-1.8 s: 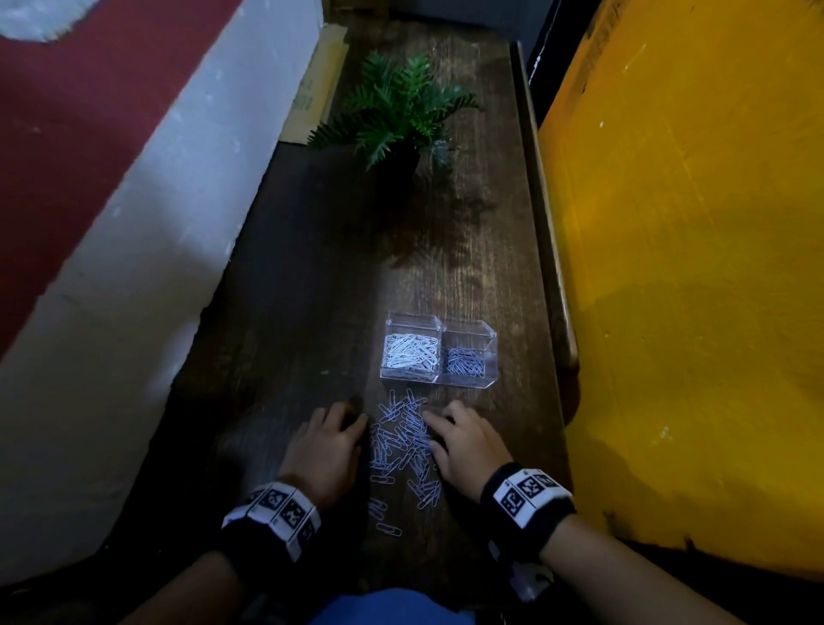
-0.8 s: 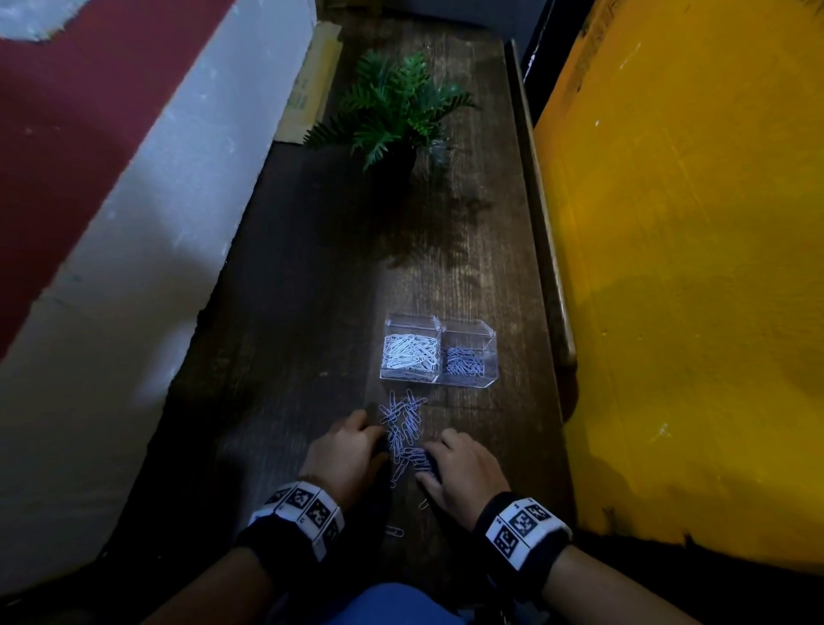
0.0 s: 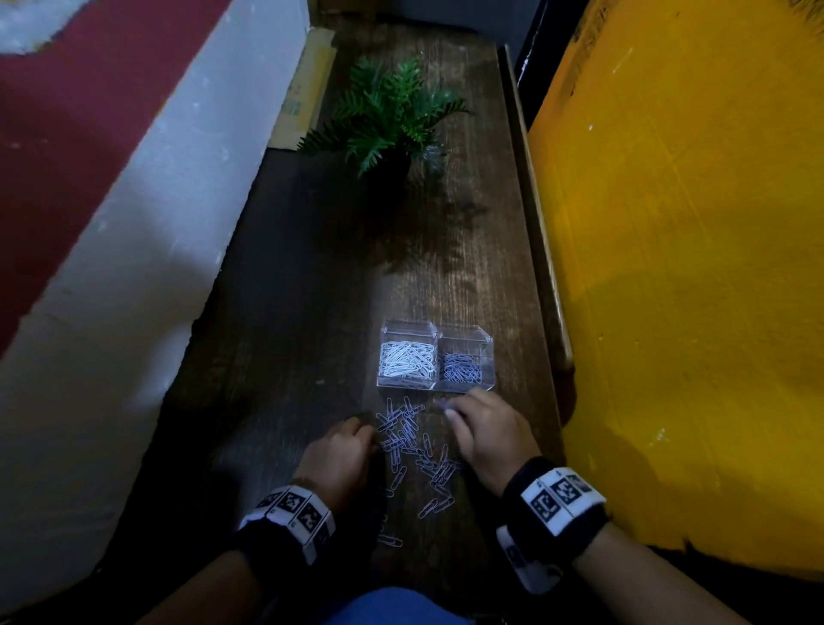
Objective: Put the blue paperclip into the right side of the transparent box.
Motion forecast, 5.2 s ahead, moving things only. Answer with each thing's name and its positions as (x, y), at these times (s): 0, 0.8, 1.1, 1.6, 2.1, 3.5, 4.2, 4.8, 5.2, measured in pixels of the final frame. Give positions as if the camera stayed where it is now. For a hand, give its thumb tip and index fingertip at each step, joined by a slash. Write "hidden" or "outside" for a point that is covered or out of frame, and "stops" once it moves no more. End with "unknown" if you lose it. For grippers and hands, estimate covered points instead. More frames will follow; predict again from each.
bunch of blue paperclips: (439, 405) (493, 367) hidden hidden hidden hidden hidden hidden hidden
bunch of blue paperclips: hidden hidden hidden hidden hidden hidden (406, 454) (482, 395) (502, 374)
left hand: (381, 442)/(379, 430) (464, 363)/(465, 358) (470, 372)/(474, 356) (394, 442)/(400, 410) (408, 499)/(415, 472) (389, 470)/(390, 437) (397, 453)/(393, 444) (460, 379)/(451, 380) (459, 359)/(457, 355)
right hand: (446, 413)/(443, 410) (493, 372)/(492, 366) (500, 440)/(497, 434) (436, 466)/(438, 466) (431, 461)/(429, 444) (418, 468)/(399, 429) (410, 452)/(414, 451) (490, 409)/(489, 414) (506, 382)/(507, 389)

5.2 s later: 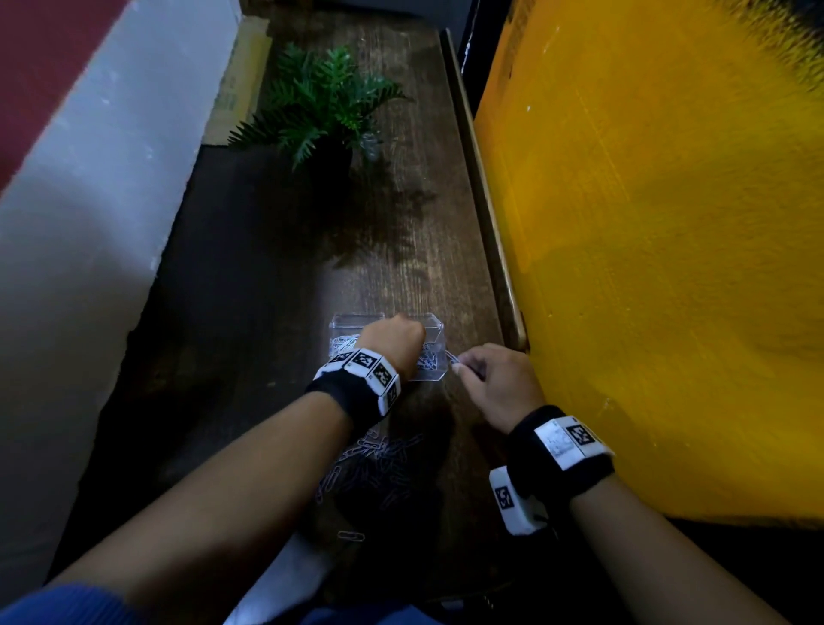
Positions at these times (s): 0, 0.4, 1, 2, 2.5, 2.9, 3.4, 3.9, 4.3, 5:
bunch of blue paperclips: (451, 358) (416, 348) hidden hidden hidden hidden hidden hidden hidden hidden
bunch of blue paperclips: hidden hidden hidden hidden hidden (370, 454) (374, 447) (426, 415) (443, 385) hidden
left hand: (410, 347)/(409, 343) (382, 360)/(385, 357) (352, 522)/(342, 459) (356, 488)/(338, 432) (365, 473)/(356, 444) (359, 459)/(362, 446) (351, 454)/(349, 441) (400, 378)/(398, 377) (411, 343)/(410, 343) (287, 512)/(281, 454)
right hand: (455, 365)/(456, 372) (418, 348)/(424, 359) (414, 435)/(404, 401) (373, 478)/(381, 426) (383, 472)/(360, 429) (375, 457)/(372, 450) (374, 441)/(379, 440) (434, 422)/(432, 425) (447, 391)/(445, 396) (423, 353)/(419, 341)

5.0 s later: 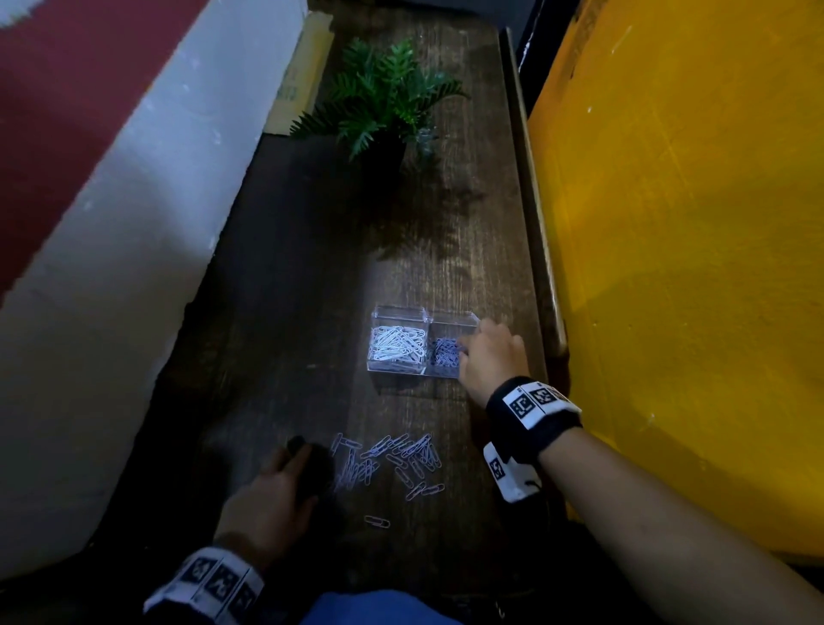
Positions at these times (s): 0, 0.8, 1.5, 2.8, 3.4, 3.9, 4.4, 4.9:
bunch of blue paperclips: hidden hidden (403, 448) (419, 427) (450, 347) hidden hidden hidden
left hand: (319, 492)/(316, 435) (400, 466)/(385, 421) (392, 443)/(376, 423) (394, 432)/(389, 414) (415, 419)/(413, 411) (472, 337)/(471, 338) (396, 399)/(404, 383) (378, 508)/(371, 446)
right hand: (462, 352)/(459, 340) (413, 451)/(404, 422) (414, 460)/(415, 453) (427, 422)/(430, 425) (454, 351)/(463, 365) (496, 366)/(489, 360) (439, 445)/(430, 413) (413, 465)/(395, 438)

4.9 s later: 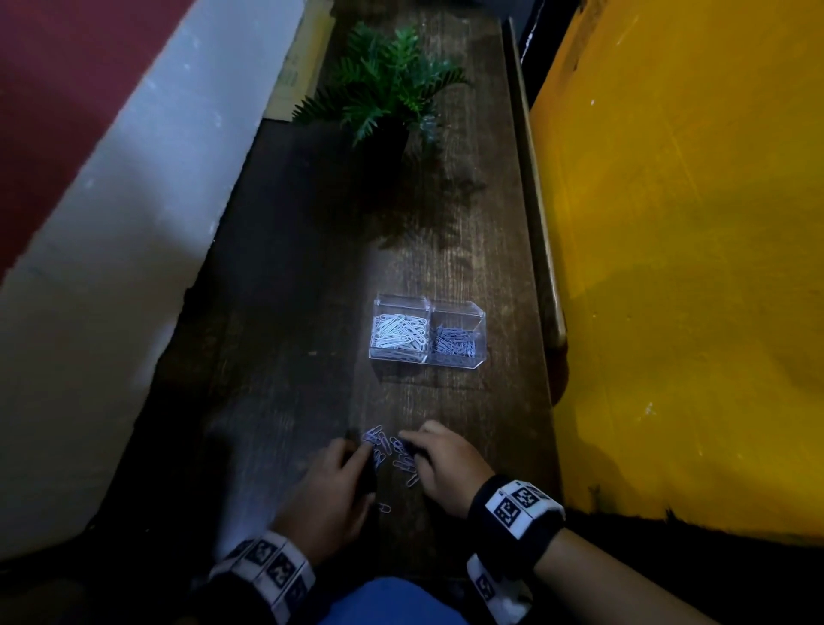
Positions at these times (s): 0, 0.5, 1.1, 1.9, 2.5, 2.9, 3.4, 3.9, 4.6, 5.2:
bunch of blue paperclips: hidden hidden (391, 446) (424, 383) hidden hidden hidden hidden hidden hidden
bunch of blue paperclips: hidden hidden hidden hidden hidden (374, 441) (368, 452) (384, 466) (400, 404) hidden
left hand: (379, 491)/(372, 431) (387, 469)/(386, 423) (382, 455)/(372, 462) (413, 382)/(415, 387) (449, 315)/(452, 318) (424, 318)/(427, 327) (350, 476)/(362, 447) (381, 475)/(375, 443) (371, 434)/(371, 427) (371, 449)/(374, 417)
right hand: (414, 450)/(395, 424) (405, 463)/(404, 443) (401, 451)/(409, 454) (458, 343)/(457, 349) (478, 341)/(479, 330) (435, 412)/(430, 400) (396, 472)/(371, 439) (392, 477)/(396, 465) (404, 403)/(409, 411) (435, 347)/(438, 337)

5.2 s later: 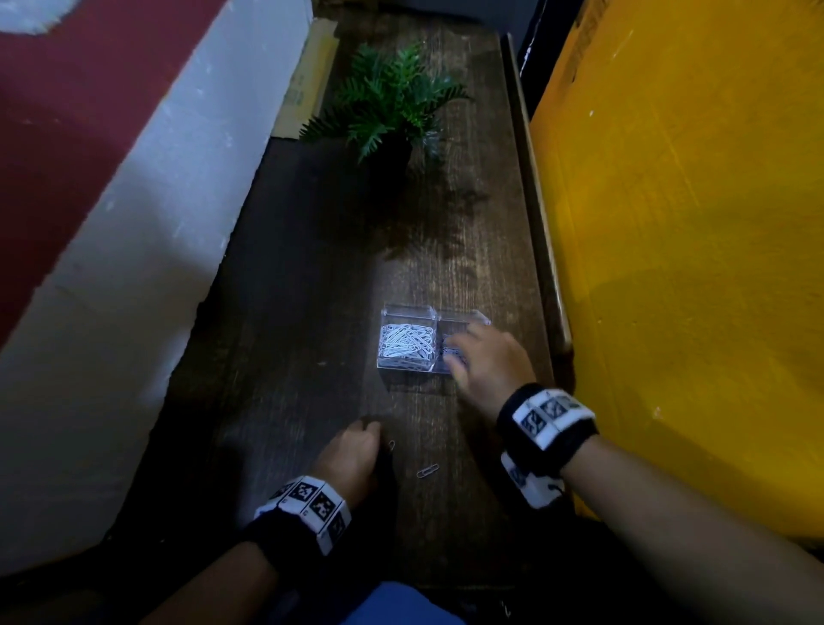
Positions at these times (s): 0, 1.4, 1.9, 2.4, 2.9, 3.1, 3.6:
left hand: (382, 460)/(384, 428) (366, 450)/(360, 446) (432, 354)/(435, 353) (477, 348)/(479, 334) (392, 328)/(390, 321) (389, 329)/(397, 330) (389, 328)/(395, 316)
right hand: (443, 357)/(445, 347) (398, 435)/(396, 431) (393, 442)/(393, 433) (418, 455)/(414, 448) (459, 322)/(456, 327) (494, 305)/(494, 310) (509, 342)/(501, 318)

